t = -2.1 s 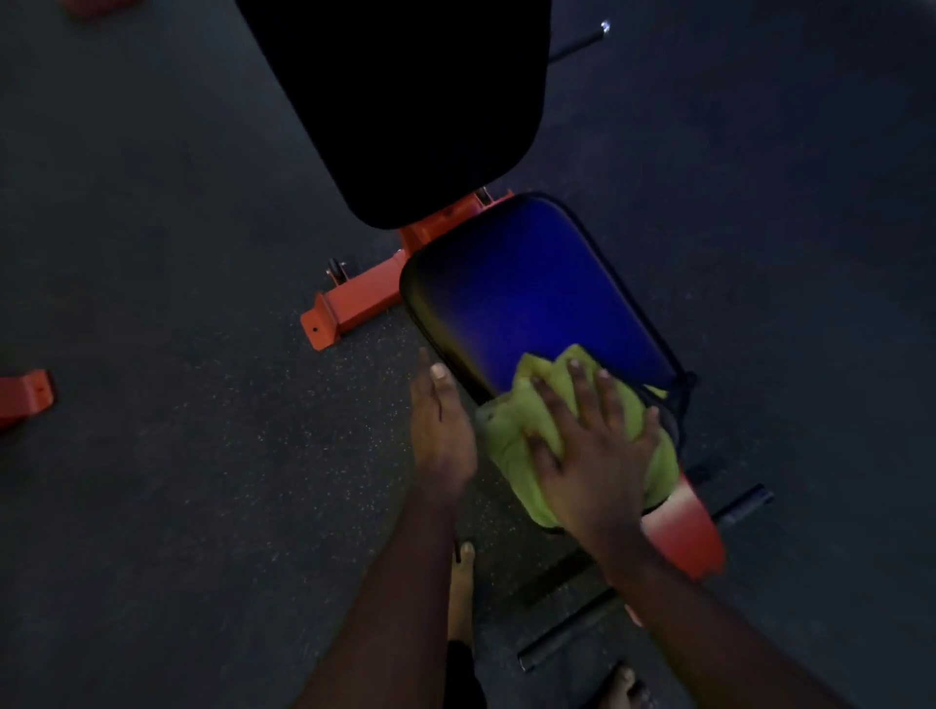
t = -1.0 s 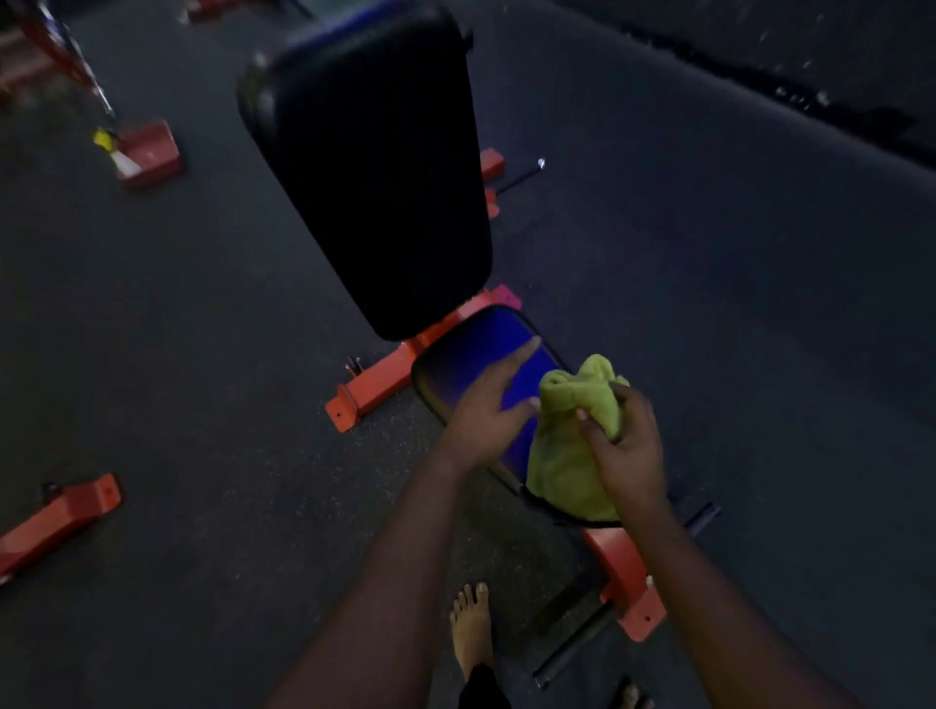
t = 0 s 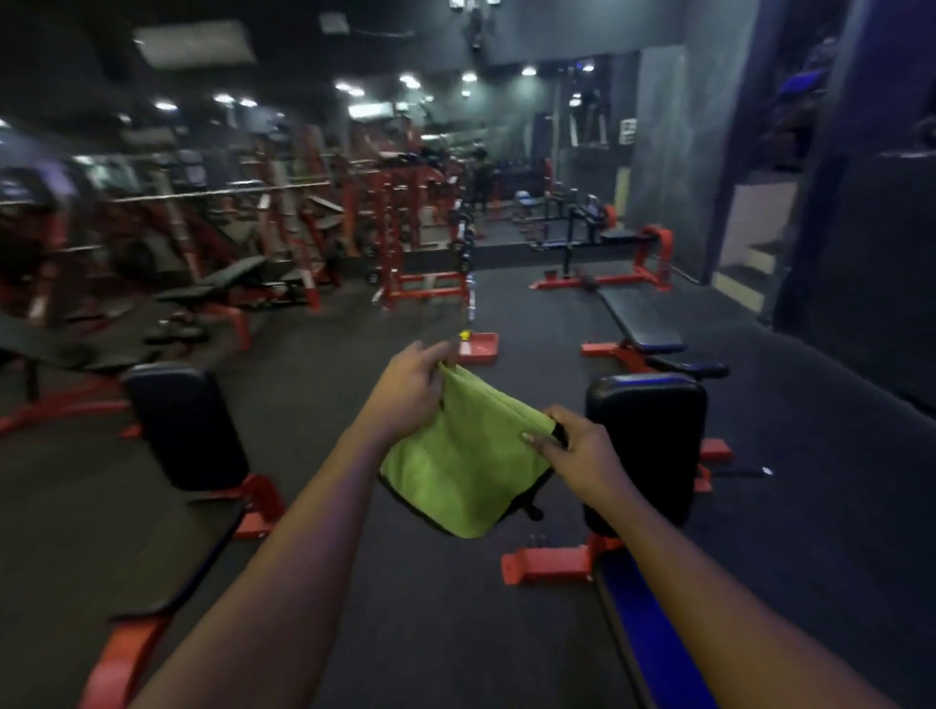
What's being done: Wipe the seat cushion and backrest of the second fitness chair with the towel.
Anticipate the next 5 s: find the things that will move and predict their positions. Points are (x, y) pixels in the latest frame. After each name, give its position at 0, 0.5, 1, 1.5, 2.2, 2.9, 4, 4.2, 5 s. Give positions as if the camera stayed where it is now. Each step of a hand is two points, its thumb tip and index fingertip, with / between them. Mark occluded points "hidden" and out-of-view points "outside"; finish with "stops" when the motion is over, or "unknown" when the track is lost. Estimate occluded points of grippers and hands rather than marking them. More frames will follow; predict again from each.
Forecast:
green towel with dark edging: (467, 450) (134, 529) outside (101, 529) (163, 569) (172, 571) (178, 564) (192, 542) (209, 510)
left hand: (433, 377)/(453, 372) (61, 444)/(72, 448) outside (21, 499)/(23, 499) (96, 618)/(101, 623) (110, 636)/(124, 654) (113, 635)/(127, 649) (113, 635)/(127, 649) (112, 602)/(124, 603)
right hand: (526, 441)/(540, 442) (186, 451)/(219, 459) (41, 488)/(47, 491) (111, 516)/(99, 518) (136, 597)/(133, 573) (147, 603)/(133, 594) (145, 582)/(140, 568) (161, 553)/(160, 538) (197, 520)/(206, 498)

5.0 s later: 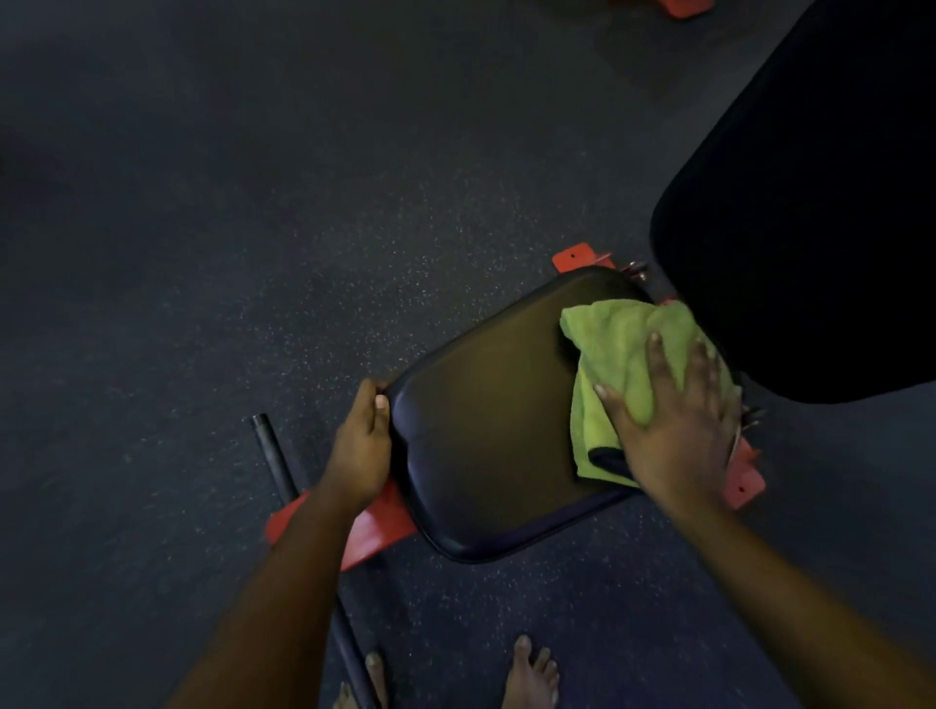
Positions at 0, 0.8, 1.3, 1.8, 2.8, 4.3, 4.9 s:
green towel with dark edging: (643, 383) (474, 372) (433, 439) (474, 523) (641, 451) (451, 367) (239, 640)
left hand: (384, 395)/(397, 408) (322, 443)/(345, 466) (302, 473)/(324, 486) (318, 474)/(323, 495) (427, 365)/(419, 361) (271, 434)/(324, 462) (163, 487)/(266, 253)
right hand: (609, 385)/(660, 337) (397, 372)/(433, 332) (352, 479)/(363, 433) (425, 578)/(427, 495) (657, 426)/(723, 433) (367, 392)/(381, 362) (315, 454)/(340, 432)

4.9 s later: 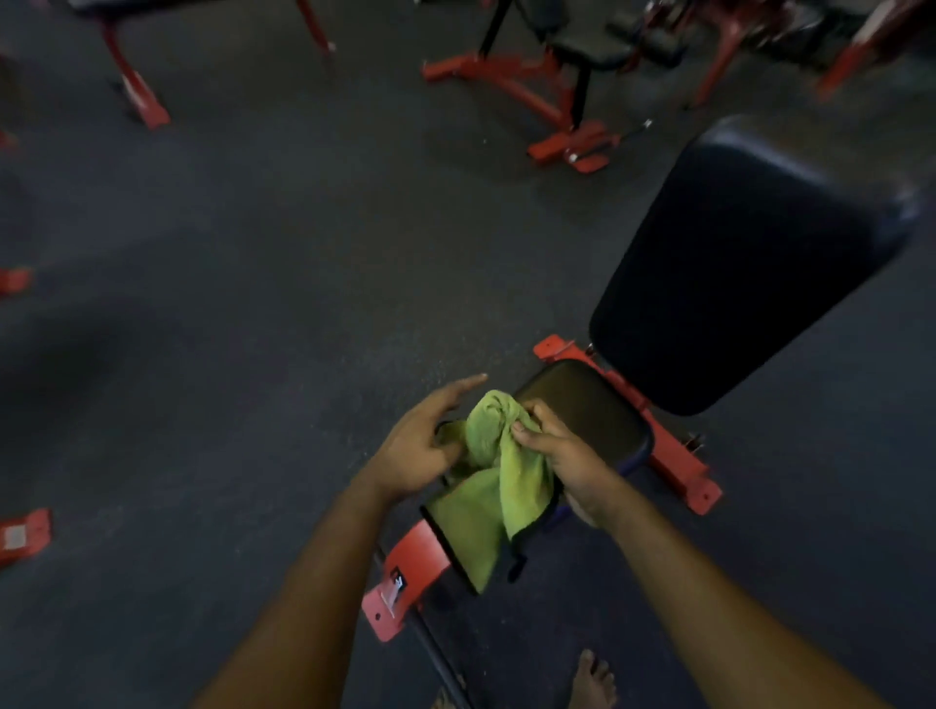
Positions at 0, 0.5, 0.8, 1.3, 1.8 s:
green towel with dark edging: (493, 479) (639, 351) (689, 260) (825, 273) (863, 323)
left hand: (463, 448)/(485, 386) (612, 269)/(599, 260) (790, 111)/(756, 117) (742, 283)/(670, 249) (818, 290)/(781, 296)
right hand: (506, 428)/(507, 425) (697, 249)/(690, 255) (765, 160)/(770, 158) (876, 157)/(898, 128) outside

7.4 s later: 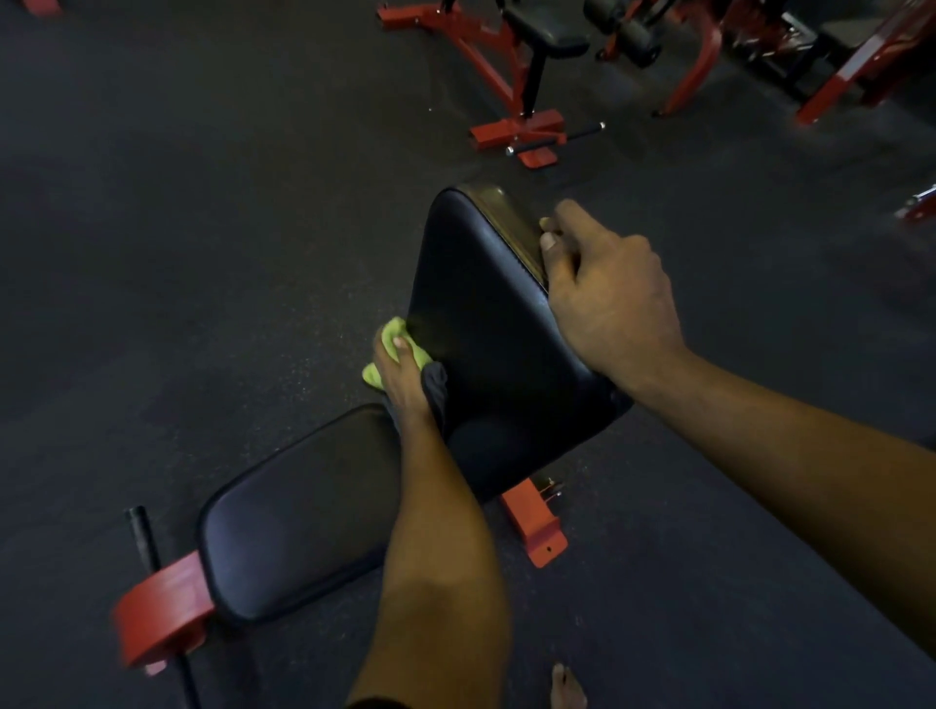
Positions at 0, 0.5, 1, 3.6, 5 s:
right hand: (555, 233)/(553, 242) (554, 230)/(555, 237) (589, 251)/(545, 232) (577, 210)/(565, 290) (542, 233)/(530, 275)

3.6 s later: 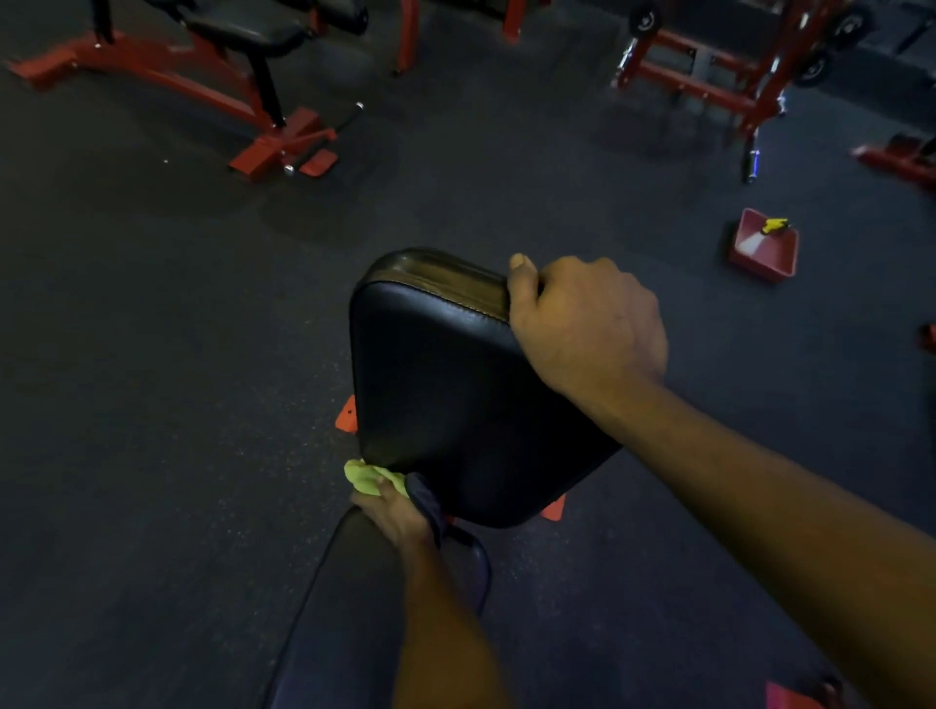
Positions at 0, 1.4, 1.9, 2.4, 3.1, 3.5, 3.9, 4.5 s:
green towel with dark edging: hidden hidden hidden (606, 486) outside outside (928, 410) outside
right hand: (521, 246)/(546, 323) (500, 283)/(497, 322) (515, 273)/(486, 314) (602, 284)/(593, 348) outside/(883, 324) outside outside outside

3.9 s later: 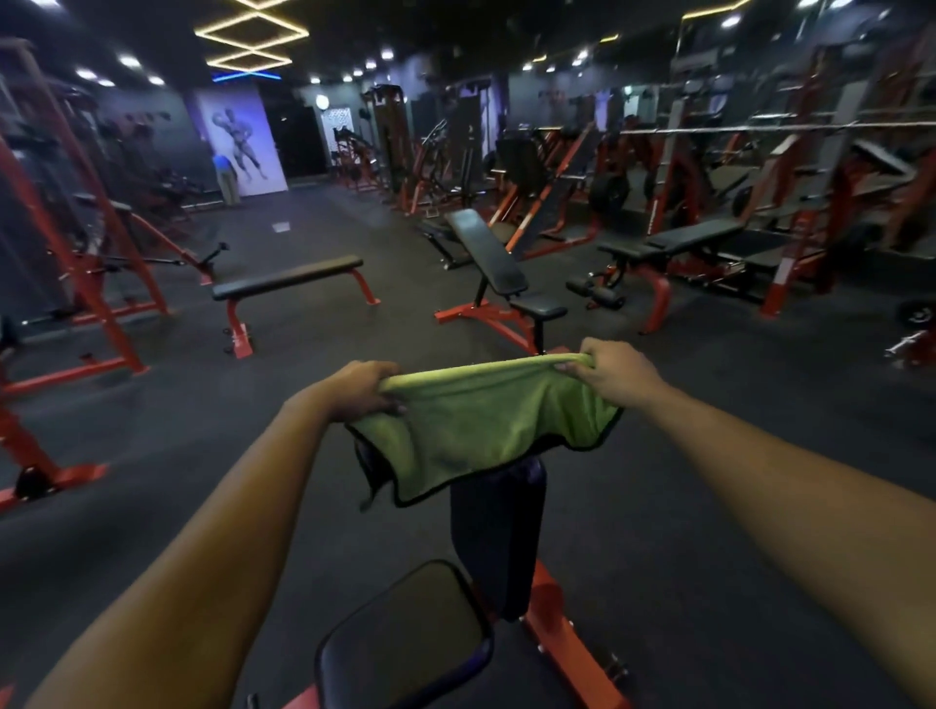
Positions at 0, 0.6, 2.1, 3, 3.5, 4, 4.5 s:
green towel with dark edging: (483, 424) (503, 408) (808, 360) (722, 268) (651, 245) (591, 260) (554, 289)
left hand: (406, 411)/(396, 395) (398, 362)/(391, 353) (738, 349)/(742, 334) (694, 255)/(695, 253) (643, 231)/(641, 230) (568, 264)/(566, 266) (553, 297)/(552, 300)
right hand: (556, 363)/(588, 372) (651, 381)/(646, 373) (838, 302)/(822, 286) (750, 252)/(740, 247) (655, 243)/(650, 244) (590, 257)/(586, 259) (562, 287)/(553, 292)

